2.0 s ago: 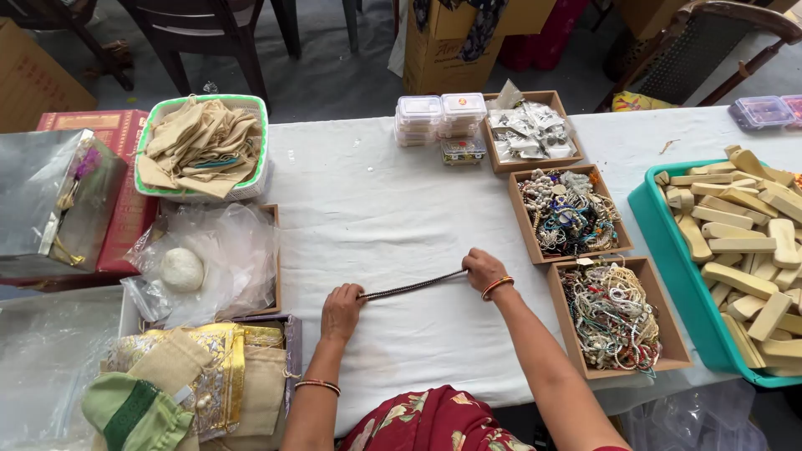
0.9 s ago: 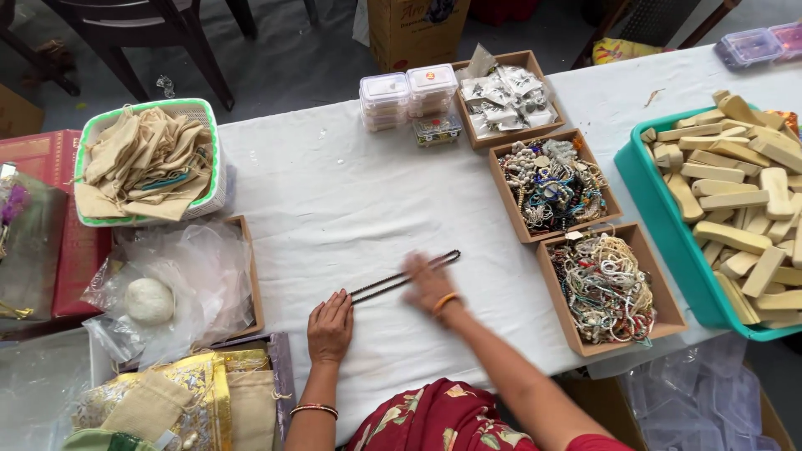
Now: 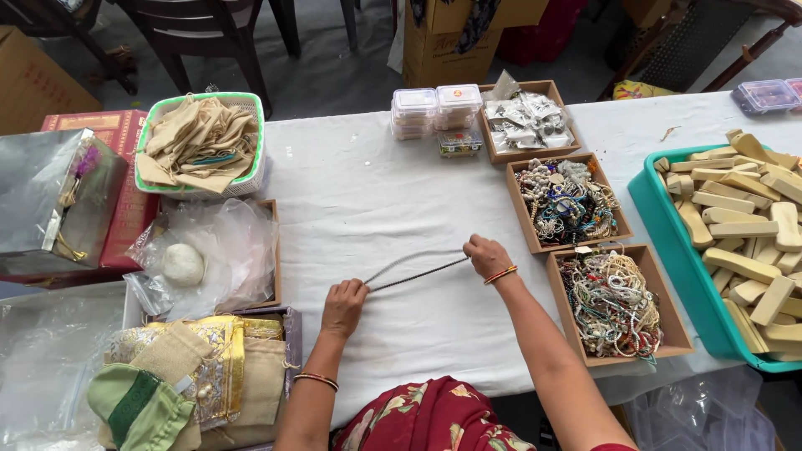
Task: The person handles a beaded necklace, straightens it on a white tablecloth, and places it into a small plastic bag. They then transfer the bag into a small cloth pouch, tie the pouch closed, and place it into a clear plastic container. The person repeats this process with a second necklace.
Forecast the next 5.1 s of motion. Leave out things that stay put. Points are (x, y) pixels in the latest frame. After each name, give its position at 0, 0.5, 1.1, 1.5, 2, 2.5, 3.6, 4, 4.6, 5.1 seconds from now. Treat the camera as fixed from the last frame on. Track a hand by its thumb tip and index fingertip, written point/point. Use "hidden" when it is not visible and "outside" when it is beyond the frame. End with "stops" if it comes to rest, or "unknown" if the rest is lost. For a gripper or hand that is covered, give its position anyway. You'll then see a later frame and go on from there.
dark beaded necklace: (417, 268) (415, 271) (416, 270) (413, 271) (421, 275) (408, 263) (403, 278) (423, 274) (422, 257) (422, 249)
left hand: (363, 294)/(366, 287) (366, 296)/(367, 279) (366, 298)/(367, 280) (366, 298)/(367, 281) (369, 293)/(367, 290) (375, 307)/(368, 295) (359, 300)/(355, 292) (391, 283)/(389, 279) (391, 269)/(372, 244) (389, 274)/(379, 253)
right hand: (471, 253)/(467, 252) (448, 267)/(460, 235) (449, 253)/(472, 230) (449, 259)/(462, 232) (476, 258)/(474, 255) (368, 311)/(370, 274) (404, 293)/(410, 259) (395, 301)/(389, 274) (469, 248)/(478, 242) (462, 259)/(466, 236)

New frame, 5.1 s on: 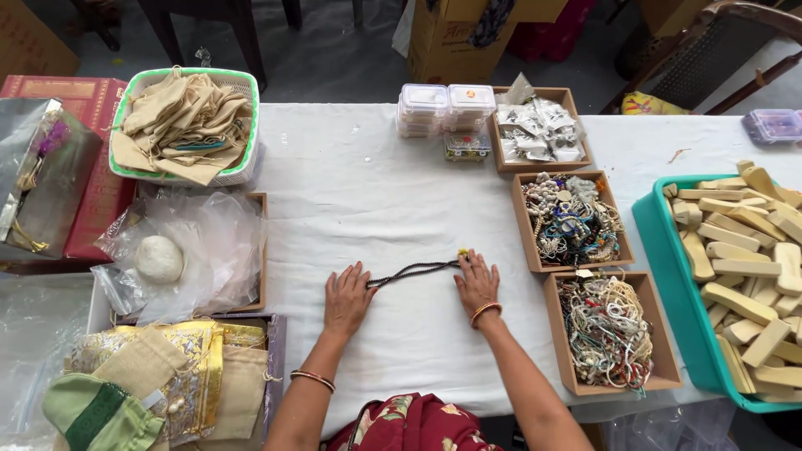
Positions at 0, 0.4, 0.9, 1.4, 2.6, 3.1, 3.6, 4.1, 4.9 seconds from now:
dark beaded necklace: (415, 269) (413, 275) (391, 276) (391, 273) (365, 263) (376, 308) (411, 301) (409, 299) (413, 295)
left hand: (378, 293)/(369, 270) (362, 280)/(369, 273) (419, 296)/(404, 262) (397, 289)/(379, 260) (330, 273)/(329, 270) (385, 295)/(382, 288) (363, 307)/(357, 284) (362, 317)/(360, 313) (352, 312)/(347, 308)
right hand: (454, 280)/(461, 256) (461, 267)/(456, 271) (432, 289)/(433, 261) (432, 290)/(435, 262) (464, 266)/(461, 267) (385, 304)/(380, 287) (458, 283)/(458, 277) (443, 287)/(449, 263) (368, 330)/(382, 289)

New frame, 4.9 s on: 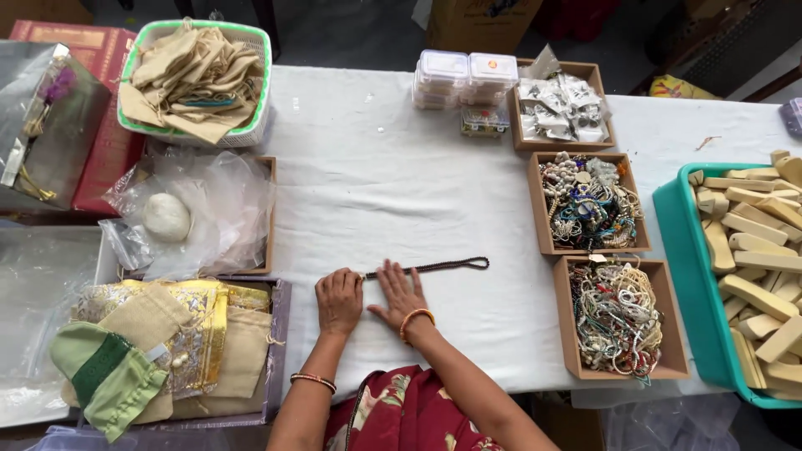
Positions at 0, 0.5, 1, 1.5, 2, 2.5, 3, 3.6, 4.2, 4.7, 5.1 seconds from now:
dark beaded necklace: (424, 268) (427, 271) (426, 271) (434, 270) (404, 258) (399, 259) (415, 284) (411, 289) (417, 279) (410, 268) (412, 262)
left hand: (361, 282)/(357, 277) (362, 283)/(357, 279) (360, 283)/(355, 278) (399, 266)/(397, 263) (407, 259)/(408, 252) (389, 235)/(402, 239) (412, 250)/(413, 262) (405, 255)/(409, 269) (411, 259)/(416, 264) (403, 265)/(405, 240) (411, 250)/(417, 249)
right hand: (377, 301)/(393, 261) (373, 311)/(378, 269) (387, 304)/(397, 266) (399, 280)/(406, 266) (416, 251)/(409, 244) (404, 273)/(407, 266) (425, 248)/(425, 245) (412, 269)/(416, 262) (424, 266)/(427, 261) (421, 275)/(426, 267) (428, 262)/(432, 258)

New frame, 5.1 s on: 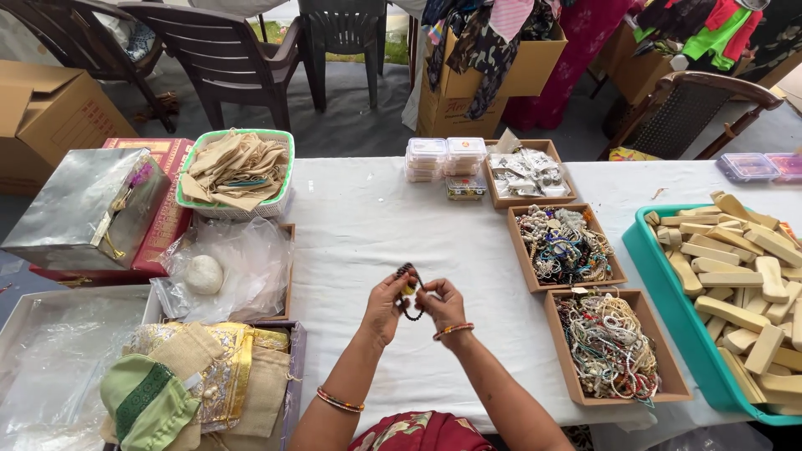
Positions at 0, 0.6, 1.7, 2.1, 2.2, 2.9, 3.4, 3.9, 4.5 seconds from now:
dark beaded necklace: (410, 289) (415, 295) (403, 306) (378, 311) (379, 309) (413, 310) stops
left hand: (407, 276)/(413, 276) (415, 304)/(415, 296) (398, 297)/(401, 288) (371, 299)/(380, 293) (371, 301)/(378, 296) (262, 271)/(252, 261) (274, 275)/(263, 269) (262, 271)/(255, 271) (259, 267)/(257, 268)
right hand: (423, 290)/(427, 287) (423, 302)/(422, 297) (407, 295)/(404, 283) (385, 304)/(379, 289) (386, 304)/(379, 291) (418, 298)/(413, 292) stops

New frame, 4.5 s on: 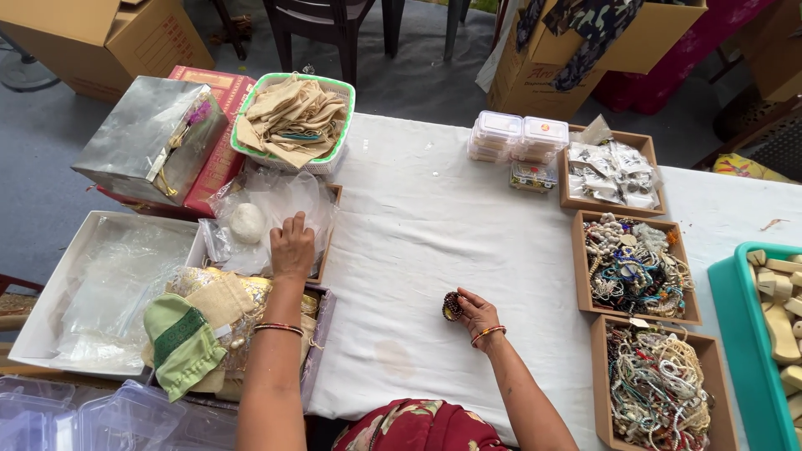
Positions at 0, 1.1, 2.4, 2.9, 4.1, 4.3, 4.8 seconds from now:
dark beaded necklace: (452, 306) (453, 308) (451, 312) (451, 331) (447, 317) (448, 319) (451, 325)
small clear plastic bag: hidden hidden (369, 231) (381, 274) (430, 307) (436, 305) (435, 312)
small clear plastic bag: hidden hidden (361, 225) (365, 266) (368, 278) stops
left hand: (307, 235)/(305, 236) (297, 230)/(298, 229) (387, 245)/(377, 245) (390, 284)/(390, 280) (439, 308)/(434, 298) (429, 297)/(430, 298) (428, 302)/(433, 301)
right hand: (461, 298)/(457, 289) (462, 300)/(459, 290) (460, 302)/(457, 292) (455, 321)/(452, 311) (447, 315)/(443, 302) (447, 317)/(442, 309) (449, 325)/(442, 319)

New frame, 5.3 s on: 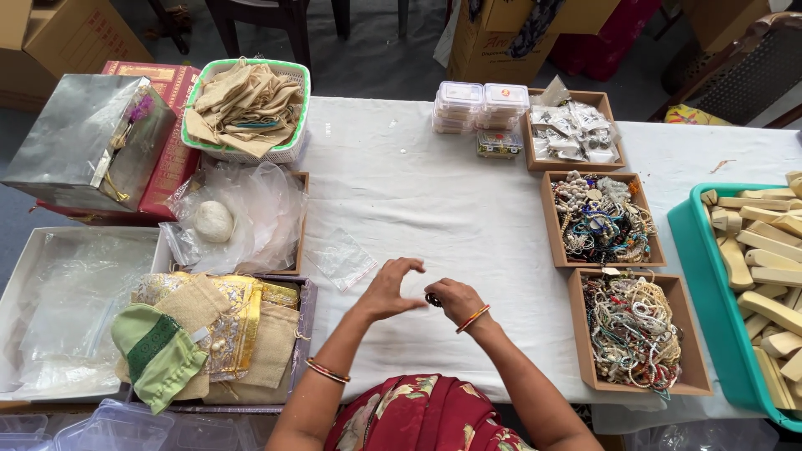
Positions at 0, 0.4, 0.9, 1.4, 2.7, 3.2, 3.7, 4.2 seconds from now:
dark beaded necklace: (434, 299) (435, 307) (433, 289) (425, 296) (385, 247) (439, 249) (439, 257) (451, 262)
small clear plastic bag: (415, 287) (420, 293) (424, 286) (423, 296) (385, 247) (438, 246) (439, 256) (451, 262)
small beige cloth pouch: (192, 307) (192, 307) (192, 307) (192, 307) (192, 307) (192, 307) (168, 300) (406, 249)
left hand: (421, 293)/(417, 272) (426, 332)/(436, 284) (438, 293)/(431, 269) (436, 296)/(434, 260) (340, 338)/(337, 322) (226, 296)/(216, 289) (205, 284)/(196, 283) (402, 277)/(404, 273)
right hand: (438, 292)/(430, 289) (437, 302)/(426, 296) (433, 278)/(436, 271) (427, 282)/(424, 280) (402, 263)/(399, 239) (428, 272)/(431, 264) (431, 283)/(435, 264) (454, 274)/(463, 269)

